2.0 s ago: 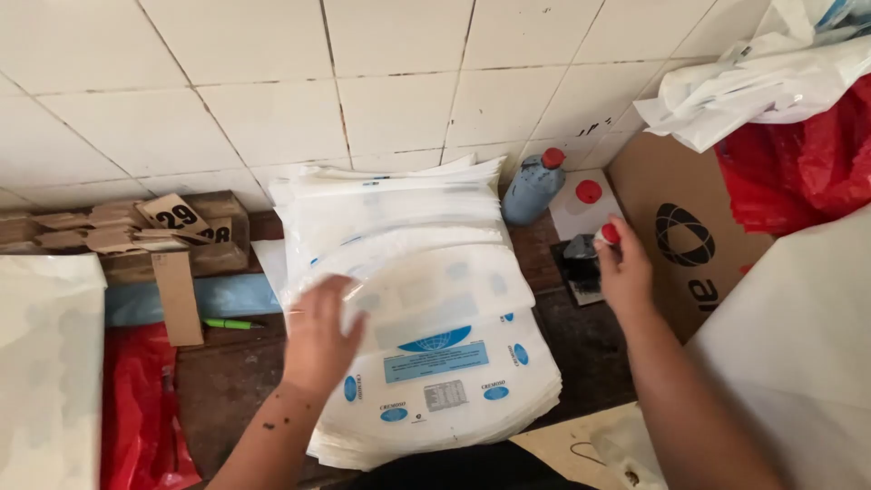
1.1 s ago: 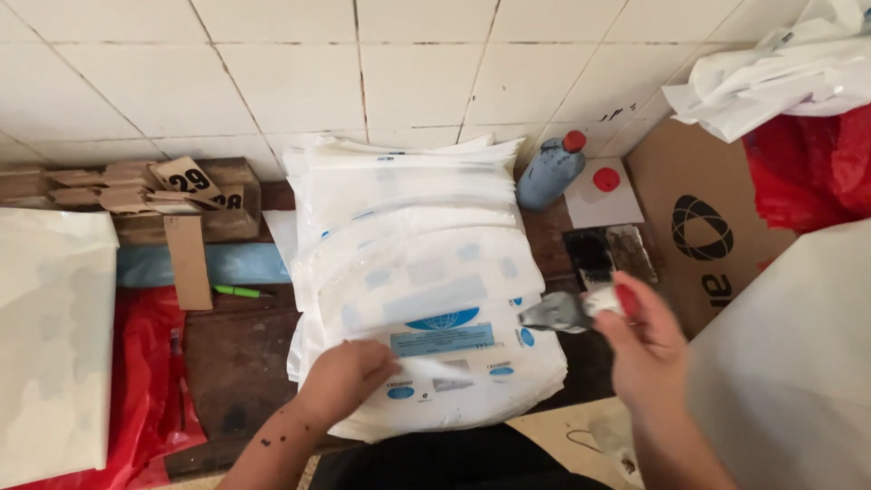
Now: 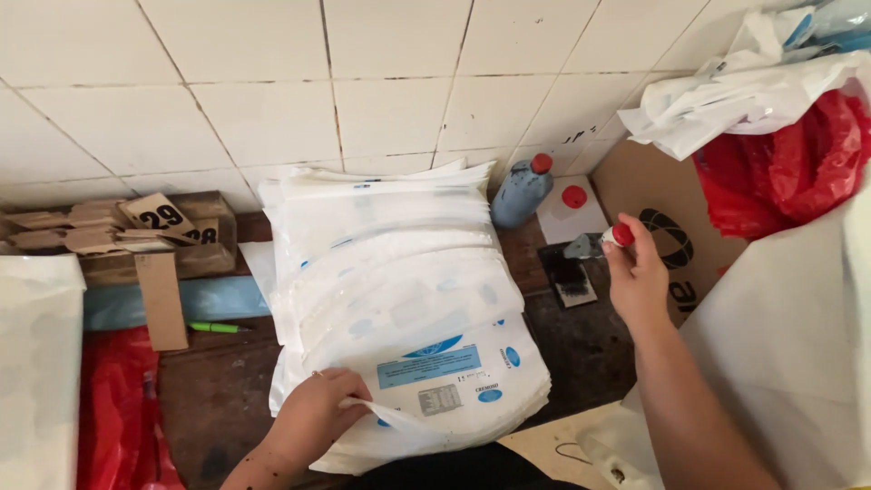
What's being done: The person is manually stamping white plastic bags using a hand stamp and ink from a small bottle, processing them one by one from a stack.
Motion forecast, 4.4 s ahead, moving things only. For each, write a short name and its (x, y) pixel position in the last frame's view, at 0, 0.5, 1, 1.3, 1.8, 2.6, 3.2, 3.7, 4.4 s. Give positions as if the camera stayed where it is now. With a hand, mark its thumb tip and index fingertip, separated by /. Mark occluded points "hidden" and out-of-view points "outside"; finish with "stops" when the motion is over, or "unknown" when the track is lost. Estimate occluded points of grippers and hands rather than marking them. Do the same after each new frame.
hand stamp with red knob: (597, 242) (580, 252) (576, 247) (607, 249) (494, 370) (605, 282) (575, 248) (588, 241) (473, 367)
white printed plastic bag: (429, 381) (429, 377) (428, 379) (428, 379) (422, 298) (411, 304) (411, 304) hidden hidden
white printed plastic bag: hidden hidden hidden hidden (429, 380) (428, 382) (428, 380) (415, 306) (413, 292)
left hand: (365, 410)/(363, 408) (384, 386)/(360, 404) (383, 389)/(389, 379) (393, 402)/(379, 399) (345, 315)/(341, 300) (386, 409)/(387, 407) (360, 400)/(387, 382) (342, 325)/(334, 336) (377, 460)/(391, 427)
right hand: (610, 245)/(619, 219) (589, 252)/(594, 228) (586, 249)/(592, 224) (631, 253)/(647, 231) (499, 385)/(504, 351) (623, 292)/(639, 257) (585, 250)/(592, 225) (596, 240)/(606, 217) (473, 377)/(475, 347)

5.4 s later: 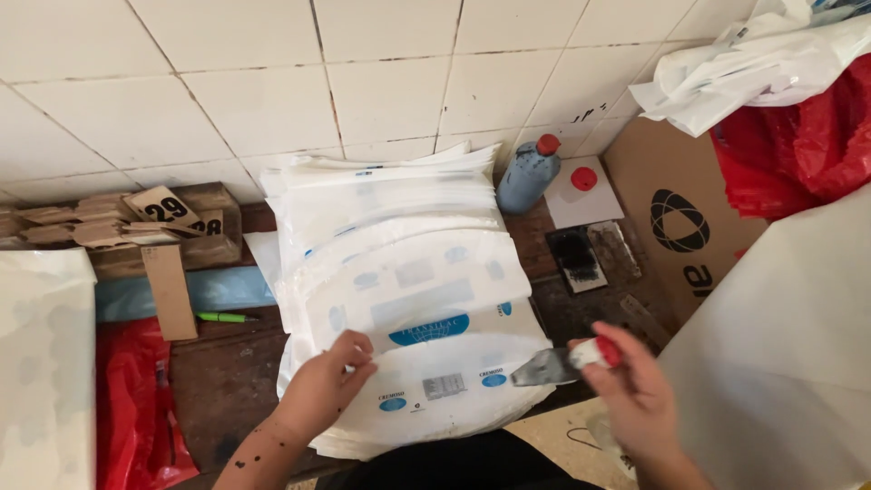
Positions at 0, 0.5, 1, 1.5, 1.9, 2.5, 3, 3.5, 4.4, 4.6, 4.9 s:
hand stamp with red knob: (566, 361) (479, 344) (609, 225) (589, 229) (611, 214) (555, 342) (477, 360) (549, 274) (584, 234) (590, 229) (534, 306)
white printed plastic bag: (433, 370) (420, 285) (420, 285) (420, 285) (420, 285) (420, 285) hidden hidden hidden hidden hidden
white printed plastic bag: hidden (436, 364) (435, 364) (436, 362) (440, 373) (436, 366) (418, 290) (418, 290) hidden hidden hidden
white printed plastic bag: hidden hidden hidden hidden hidden hidden (433, 373) (438, 368) (423, 299) (429, 288) (415, 278)
left hand: (370, 368)/(364, 359) (402, 403)/(411, 380) (365, 399)/(388, 374) (389, 390)/(391, 390) (387, 379)/(388, 373) (395, 366)/(368, 387) (393, 367)/(394, 335) (390, 413)/(393, 407) (352, 326)/(348, 327) (362, 314)/(353, 290) (412, 379)/(414, 331)
right hand: (588, 370)/(594, 329) (481, 355)/(480, 322) (619, 228)/(630, 200) (599, 230)/(604, 204) (630, 209)/(644, 189) (577, 344)/(583, 307) (479, 369)/(482, 339) (564, 276)/(571, 243) (594, 236)/(601, 212) (599, 228)/(608, 202) (552, 308)/(559, 274)

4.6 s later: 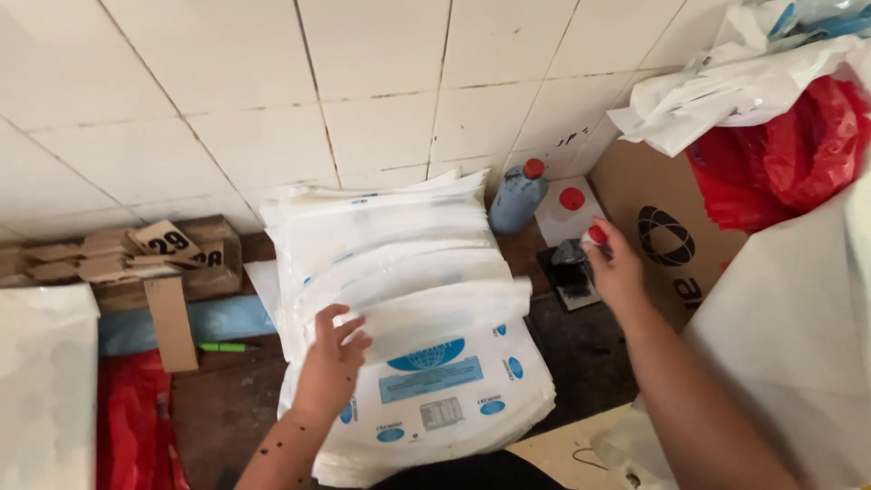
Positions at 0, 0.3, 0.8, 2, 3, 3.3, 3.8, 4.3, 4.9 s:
hand stamp with red knob: (578, 246) (524, 319) (486, 351) (627, 376) (580, 481) (590, 488) (599, 369) (608, 366) (645, 361)
white printed plastic bag: (431, 395) (431, 395) (431, 395) (435, 397) (408, 304) (399, 286) stops
left hand: (359, 337)/(350, 314) (411, 402)/(412, 353) (407, 441)/(413, 386) (392, 436)/(352, 425) (422, 382)/(440, 351) (384, 334)/(407, 307) (418, 364)/(409, 296) (430, 349)/(420, 296) (449, 355)/(422, 278)
right hand: (586, 246)/(594, 220) (544, 325)/(550, 291) (486, 360)/(481, 326) (643, 368)/(650, 340) (609, 474)/(628, 449) (630, 489)/outside (612, 363)/(615, 373) (582, 338)/(588, 326) (518, 198)/(555, 159)

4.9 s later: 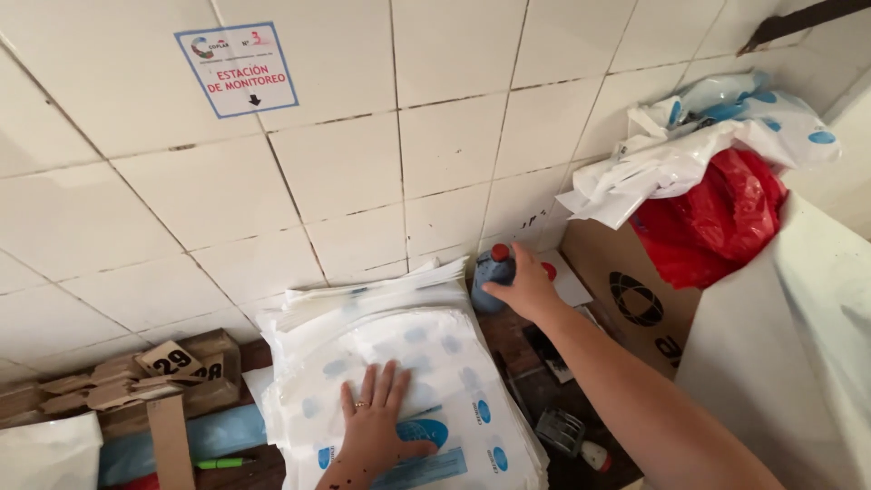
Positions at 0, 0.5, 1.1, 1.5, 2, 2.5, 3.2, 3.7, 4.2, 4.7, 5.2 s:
blue ink bottle: (491, 282) (500, 287) (485, 368) (517, 396) (537, 414) (548, 423) (548, 427) (546, 423) (543, 420) stops
red bottle cap with applicator stick: (499, 253) (517, 250) (517, 331) (549, 360) (580, 387) (590, 396) (588, 407) (585, 397) (607, 385) (656, 367) (668, 368)
left hand: (437, 448)/(406, 370) (451, 417)/(405, 360) (516, 391)/(467, 332) (545, 428)/(512, 353) (553, 446)/(532, 374) (569, 456)/(547, 381) (570, 462)/(548, 382) (569, 456)/(539, 378) (566, 451)/(538, 378) (558, 447)/(529, 371) (557, 449)/(529, 373)
right hand: (485, 284)/(515, 245) (489, 293)/(519, 237) (497, 341)/(521, 327) (534, 369)/(550, 369) (565, 401)/(580, 395) (572, 408)/(591, 405) (587, 426)/(574, 400) (573, 415)/(591, 405) (613, 395)/(590, 378) (666, 384)/(638, 351) (676, 387)/(648, 354)

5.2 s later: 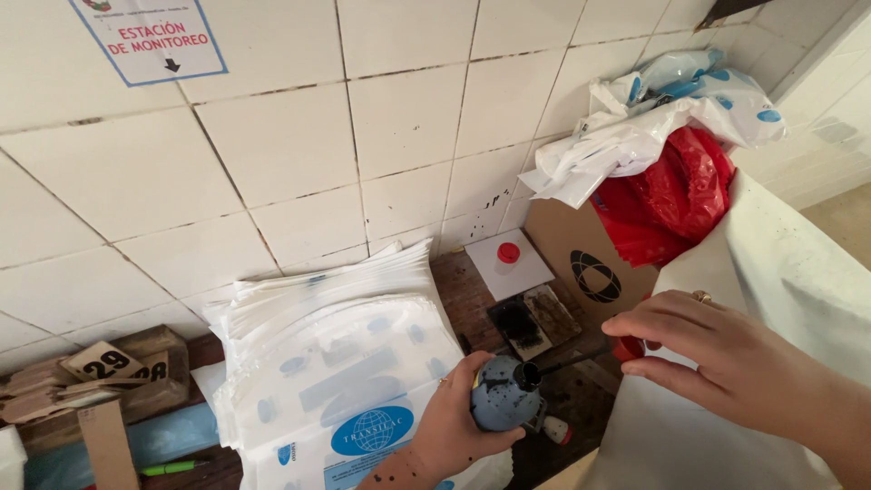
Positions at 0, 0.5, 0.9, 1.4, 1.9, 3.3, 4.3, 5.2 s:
red bottle cap with applicator stick: (626, 347) (608, 359) (592, 356) (609, 353) (639, 345) (636, 352) (631, 356) (619, 369)
right hand: (634, 367)/(607, 334) (615, 379)/(591, 345) (599, 377)/(578, 341) (617, 372)/(591, 338) (650, 364)/(622, 327) (647, 370)/(616, 332) (638, 370)/(612, 338) (623, 381)/(612, 350)

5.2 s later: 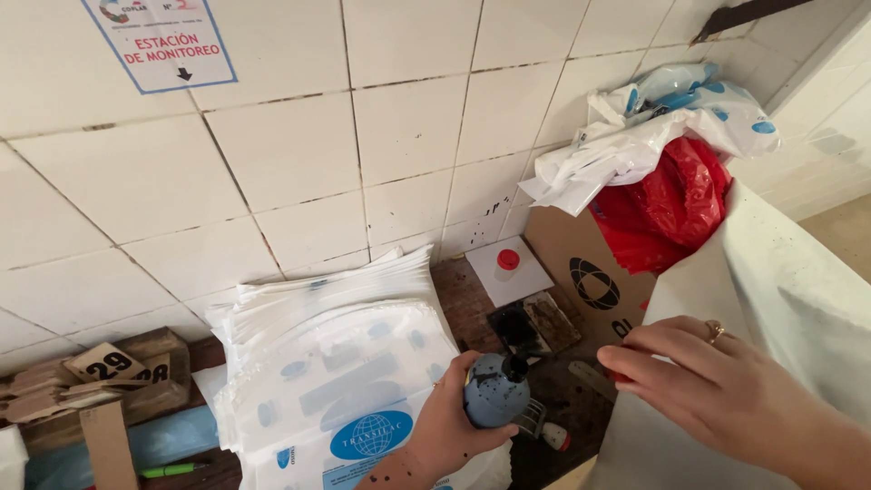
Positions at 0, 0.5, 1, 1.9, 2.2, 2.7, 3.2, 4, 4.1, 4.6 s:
red bottle cap with applicator stick: (619, 373) (621, 373) (613, 382) (603, 377) (632, 364) (610, 376) (599, 381) (615, 376) stops
right hand: (623, 385)/(611, 354) (630, 383)/(617, 353) (622, 391)/(602, 367) (612, 387)/(596, 359) (636, 372)/(630, 344) (615, 391)/(599, 359) (606, 394)/(593, 357) (620, 389)/(608, 352) (635, 390)/(614, 353) (628, 382)/(615, 354)

